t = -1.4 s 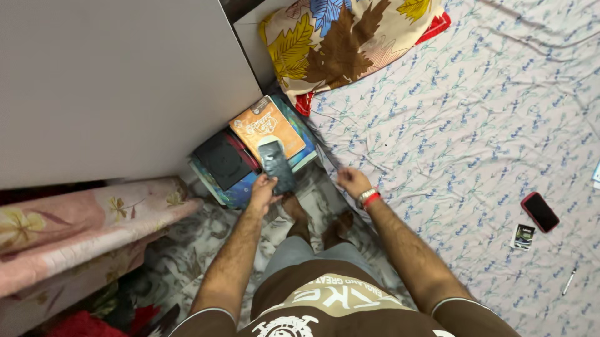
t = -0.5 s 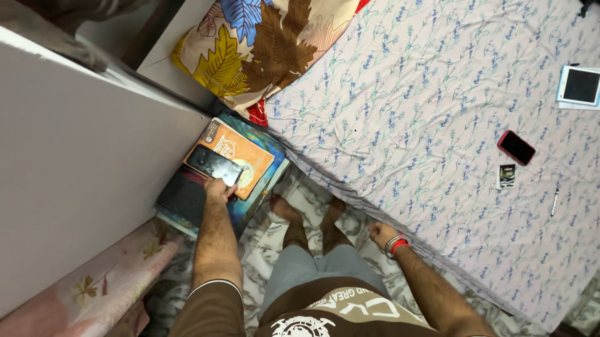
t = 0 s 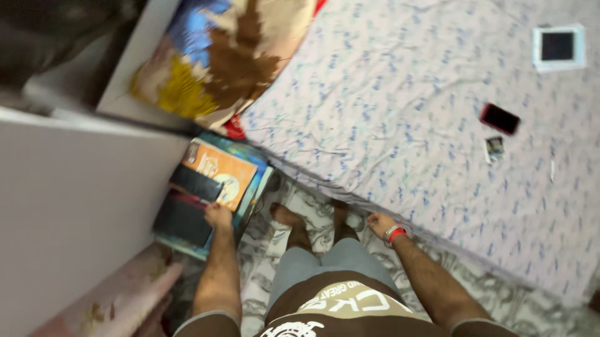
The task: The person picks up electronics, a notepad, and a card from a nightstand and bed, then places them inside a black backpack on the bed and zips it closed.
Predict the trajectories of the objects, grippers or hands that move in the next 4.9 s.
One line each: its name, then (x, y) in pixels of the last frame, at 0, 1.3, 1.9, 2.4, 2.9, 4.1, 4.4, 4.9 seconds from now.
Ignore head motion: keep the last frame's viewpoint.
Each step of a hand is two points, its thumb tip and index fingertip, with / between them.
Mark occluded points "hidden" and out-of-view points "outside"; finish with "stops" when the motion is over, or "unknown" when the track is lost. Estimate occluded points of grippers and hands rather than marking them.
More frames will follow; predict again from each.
smartphone in red case: (500, 119) (500, 119) (503, 122) (443, 150) (364, 179) (209, 161) stops
left hand: (220, 201)/(215, 198) (382, 200)/(379, 197) (378, 196)/(374, 192) (396, 189)/(388, 175) (366, 203)/(364, 194) (256, 306)/(254, 300) (256, 290)/(256, 282) (278, 258)/(276, 254)
right hand: (366, 221)/(366, 217) (497, 138)/(502, 132) (496, 113)/(494, 109) (447, 146)/(450, 137) (375, 172)/(372, 168) (228, 166)/(227, 154) (247, 175)/(241, 157) (375, 175)/(373, 173)

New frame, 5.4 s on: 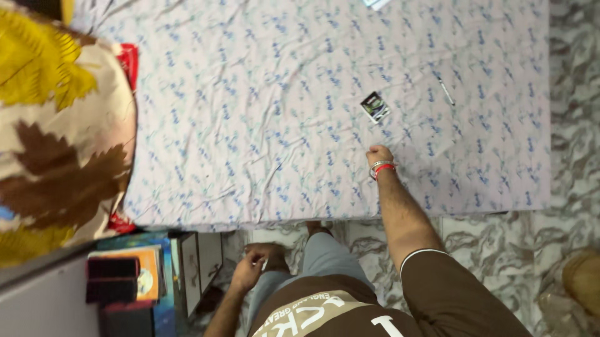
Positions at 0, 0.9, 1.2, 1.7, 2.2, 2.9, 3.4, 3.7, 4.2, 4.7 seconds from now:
small black and white card pack: (375, 107) (374, 104) (361, 117) (232, 226) (157, 277) (146, 277) stops
left hand: (264, 258)/(262, 255) (273, 244)/(271, 240) (274, 235)/(272, 235) (235, 239)/(238, 236) outside/(190, 336) outside outside outside/(189, 332) (258, 274)/(256, 265) (325, 249)/(322, 240)
right hand: (365, 150)/(368, 145) (374, 113)/(386, 105) (359, 122)/(362, 122) (245, 227)/(245, 226) (169, 267)/(172, 265) (160, 266)/(163, 255) (186, 264)/(185, 254) (246, 255)/(247, 245) (364, 258)/(364, 248) (414, 265)/(411, 264)

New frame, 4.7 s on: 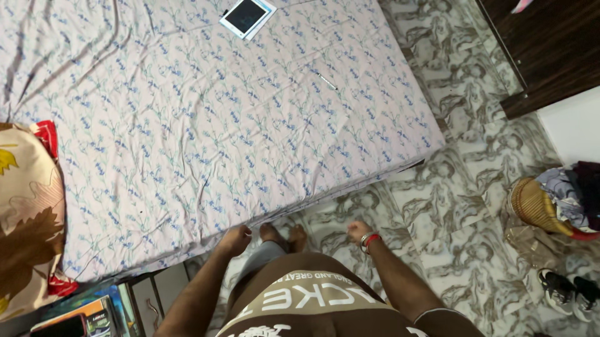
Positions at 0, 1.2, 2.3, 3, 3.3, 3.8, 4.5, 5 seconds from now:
white pen: (327, 81) (327, 81) (306, 96) (207, 176) (168, 248) outside outside outside
left hand: (252, 236)/(250, 231) (258, 215)/(255, 216) (264, 208)/(261, 209) (218, 210)/(214, 208) (189, 264)/(185, 262) outside outside outside
right hand: (343, 229)/(342, 229) (329, 86)/(329, 86) (308, 99)/(308, 93) (209, 178)/(204, 168) (170, 249)/(163, 239) (134, 336)/(124, 328) (158, 270)/(156, 267) (162, 259)/(163, 255)

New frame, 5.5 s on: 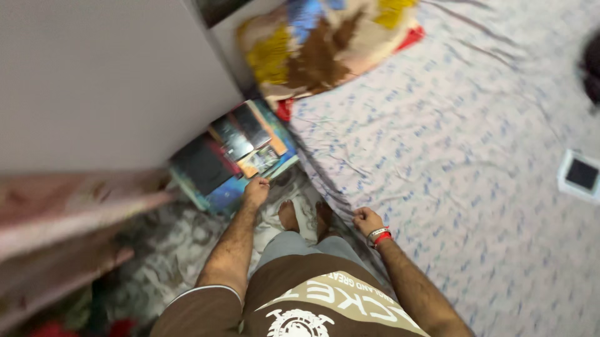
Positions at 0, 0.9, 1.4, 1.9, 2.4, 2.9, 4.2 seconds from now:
left hand: (269, 182)/(268, 179) (387, 202)/(384, 198) (407, 234)/(405, 229) (421, 227)/(420, 220) (451, 204)/(460, 188) (491, 181)/(509, 163) (490, 175)/(505, 159)
right hand: (353, 217)/(353, 212) (419, 295)/(420, 292) (457, 304)/(459, 301) (473, 288)/(472, 284) (506, 248)/(505, 247) (531, 211)/(533, 211) (564, 176)/(564, 189)

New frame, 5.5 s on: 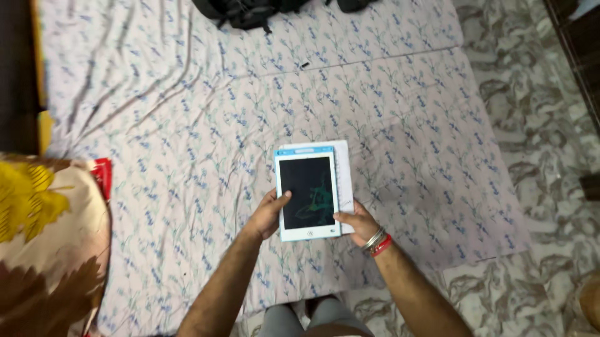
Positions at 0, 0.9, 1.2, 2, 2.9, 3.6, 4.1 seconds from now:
white and blue LCD writing tablet: (307, 192) (288, 300) outside outside outside outside outside
white paper notepad: (341, 187) (326, 275) (279, 282) outside outside outside outside
left hand: (289, 193)/(297, 185) (269, 320)/(269, 299) outside outside outside outside outside
right hand: (336, 212)/(333, 195) (327, 281)/(318, 271) (300, 279)/(293, 273) outside outside outside outside

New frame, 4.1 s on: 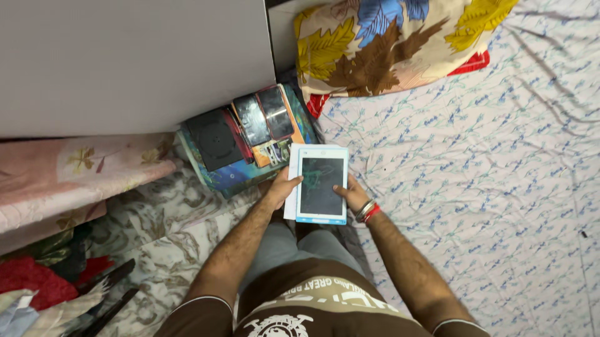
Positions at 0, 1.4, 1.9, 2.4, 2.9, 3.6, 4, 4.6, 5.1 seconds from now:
black smartphone: (252, 120) (259, 114) (278, 109) (281, 107) (283, 145) (289, 147) (251, 182) (214, 201) (256, 150)
smartphone in red case: (276, 112) (276, 112) (276, 110) (279, 108) (286, 138) (289, 142) (248, 176) (207, 195) (250, 145)
small black and white card pack: (278, 152) (278, 152) (278, 152) (278, 152) (278, 159) (281, 161) (261, 178) (229, 205) (275, 162)
white and blue LCD writing tablet: (322, 186) (348, 193) (352, 197) (357, 198) (354, 200) (347, 190) (311, 147) (267, 121) (267, 113)
white paper notepad: (292, 182) (322, 171) (330, 172) (337, 171) (332, 176) (323, 167) (286, 132) (233, 114) (221, 89)
left hand: (302, 177)/(302, 167) (263, 122)/(256, 123) (284, 117)/(266, 122) (290, 109)/(278, 108) (277, 153)/(278, 139) (283, 155)/(283, 140) (251, 189)/(248, 173) (217, 205)/(213, 190) (255, 158)/(257, 142)
right hand: (335, 187)/(334, 171) (359, 201)/(360, 187) (363, 206)/(366, 193) (367, 209)/(369, 196) (364, 209)/(365, 196) (358, 199)/(360, 186) (324, 151)/(326, 140) (286, 119)/(294, 106) (274, 160)/(270, 154)

